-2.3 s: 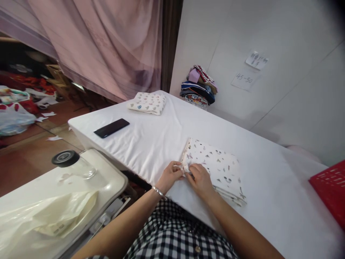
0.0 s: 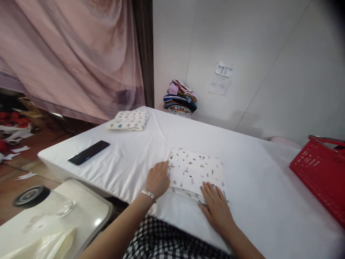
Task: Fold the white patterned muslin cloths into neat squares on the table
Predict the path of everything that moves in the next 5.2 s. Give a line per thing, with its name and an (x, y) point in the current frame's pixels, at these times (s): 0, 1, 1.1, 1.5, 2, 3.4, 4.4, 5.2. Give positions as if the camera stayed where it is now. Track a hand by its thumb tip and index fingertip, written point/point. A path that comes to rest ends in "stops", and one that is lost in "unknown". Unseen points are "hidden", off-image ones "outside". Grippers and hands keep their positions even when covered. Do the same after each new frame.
left hand: (169, 176)/(171, 163) (186, 177)/(183, 166) (190, 177)/(186, 166) (189, 158)/(183, 149) (184, 157)/(179, 147) (174, 167)/(166, 161) (220, 203)/(222, 198) (217, 200)/(218, 201)
right hand: (203, 205)/(200, 188) (202, 165)/(206, 158) (202, 166)/(206, 158) unknown

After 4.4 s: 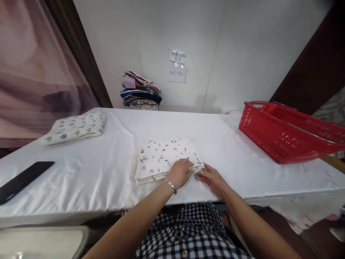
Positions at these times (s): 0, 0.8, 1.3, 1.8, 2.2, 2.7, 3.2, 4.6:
left hand: (193, 171)/(194, 167) (190, 170)/(192, 171) (191, 175)/(193, 173) (154, 171)/(153, 171) (149, 172)/(149, 173) (152, 175)/(158, 164) (164, 174)/(165, 162) (145, 159)/(139, 159)
right hand: (201, 171)/(198, 164) (200, 173)/(199, 162) (200, 168)/(201, 160) (200, 169)/(202, 160) (201, 169)/(201, 160) (182, 178)/(178, 163) (179, 182)/(175, 167) (192, 154)/(198, 149)

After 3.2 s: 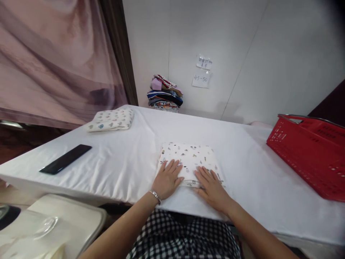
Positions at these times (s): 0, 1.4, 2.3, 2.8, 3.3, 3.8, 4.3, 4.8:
white muslin cloth with small rainbow and dragonfly prints: (189, 163) (188, 165) (190, 165) (195, 158) (191, 159) (188, 163) (185, 163) (184, 163)
left hand: (183, 177)/(184, 165) (164, 158)/(158, 157) (169, 156)/(169, 160) (171, 146)/(171, 146) (168, 155)/(168, 158) (159, 158)/(154, 156) (155, 160)/(149, 155) (153, 162)/(149, 157)
right hand: (196, 190)/(193, 172) (212, 162)/(218, 158) (215, 163)/(218, 157) (221, 158)/(226, 151) (218, 166)/(222, 161) (214, 175)/(217, 165) (174, 171)/(171, 160) (180, 165)/(176, 158)

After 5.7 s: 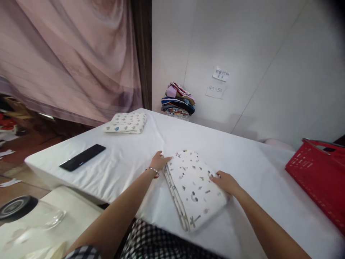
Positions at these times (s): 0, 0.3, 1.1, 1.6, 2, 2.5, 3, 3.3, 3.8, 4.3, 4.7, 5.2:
white muslin cloth with small rainbow and dragonfly prints: (195, 184) (195, 185) (195, 184) (195, 185) (194, 184) (194, 185) (195, 186) (195, 188) (193, 186) (205, 182) (204, 181) (208, 181)
left hand: (170, 158)/(162, 152) (168, 160)/(161, 154) (167, 159)/(160, 155) (166, 162)/(161, 156) (166, 162)/(161, 156) (165, 162)/(162, 155) (177, 174)/(177, 164) (177, 176)/(178, 167) (177, 176)/(177, 167) (189, 171)/(189, 165) (186, 169)/(188, 167) (180, 178)/(188, 175)
right hand: (211, 176)/(215, 175) (188, 184)/(187, 171) (177, 194)/(179, 194) (176, 190)/(177, 189) (177, 189)/(178, 193) (174, 195)/(173, 193) (174, 199)/(172, 197) (180, 208)/(178, 212) (206, 170)/(207, 165) (217, 169)/(219, 172) (213, 178)/(210, 177) (196, 197)/(199, 200)

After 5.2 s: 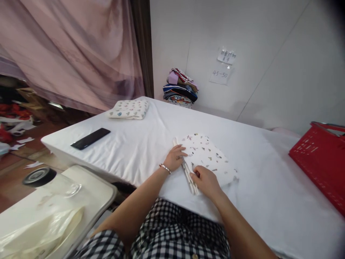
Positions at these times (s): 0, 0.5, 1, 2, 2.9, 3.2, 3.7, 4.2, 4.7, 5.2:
white muslin cloth with small rainbow and dragonfly prints: (206, 160) (206, 159) (206, 159) (204, 160) (204, 160) (204, 160) (204, 160) (205, 161) (203, 161) (214, 157)
left hand: (179, 158)/(187, 156) (180, 157)/(187, 157) (180, 156)/(185, 153) (183, 164)/(183, 167) (185, 160)/(184, 167) (184, 163)/(184, 168) (182, 164)/(182, 167) (183, 161)/(182, 165) (183, 160)/(182, 163) (195, 154)/(194, 157)
right hand: (193, 174)/(196, 176) (191, 175)/(192, 176) (192, 173)/(193, 174) (191, 174)/(193, 175) (192, 173)/(189, 170) (194, 173)/(191, 173) (193, 173)/(190, 171) (193, 174)/(188, 173) (219, 154)/(222, 150) (229, 154)/(231, 154)

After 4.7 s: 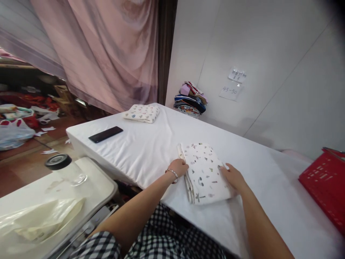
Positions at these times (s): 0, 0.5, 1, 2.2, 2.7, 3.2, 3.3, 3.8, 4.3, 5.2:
white muslin cloth with small rainbow and dragonfly prints: (205, 171) (217, 169) stops
left hand: (185, 167)/(185, 170) (198, 162)/(196, 166) (200, 159)/(196, 163) (199, 150)/(194, 154) (198, 152)/(195, 155) (202, 185)/(200, 189) (203, 189)/(200, 192) (202, 191)/(200, 195) (206, 183)/(201, 185) (202, 177)/(198, 181)
right hand: (222, 167)/(226, 163) (233, 168)/(235, 169) (240, 172)/(238, 172) (239, 172)/(237, 171) (241, 172)/(240, 169) (225, 175)/(221, 171) (224, 176)/(219, 172) (209, 182)/(205, 177) (208, 183)/(203, 178) (210, 181)/(206, 177)

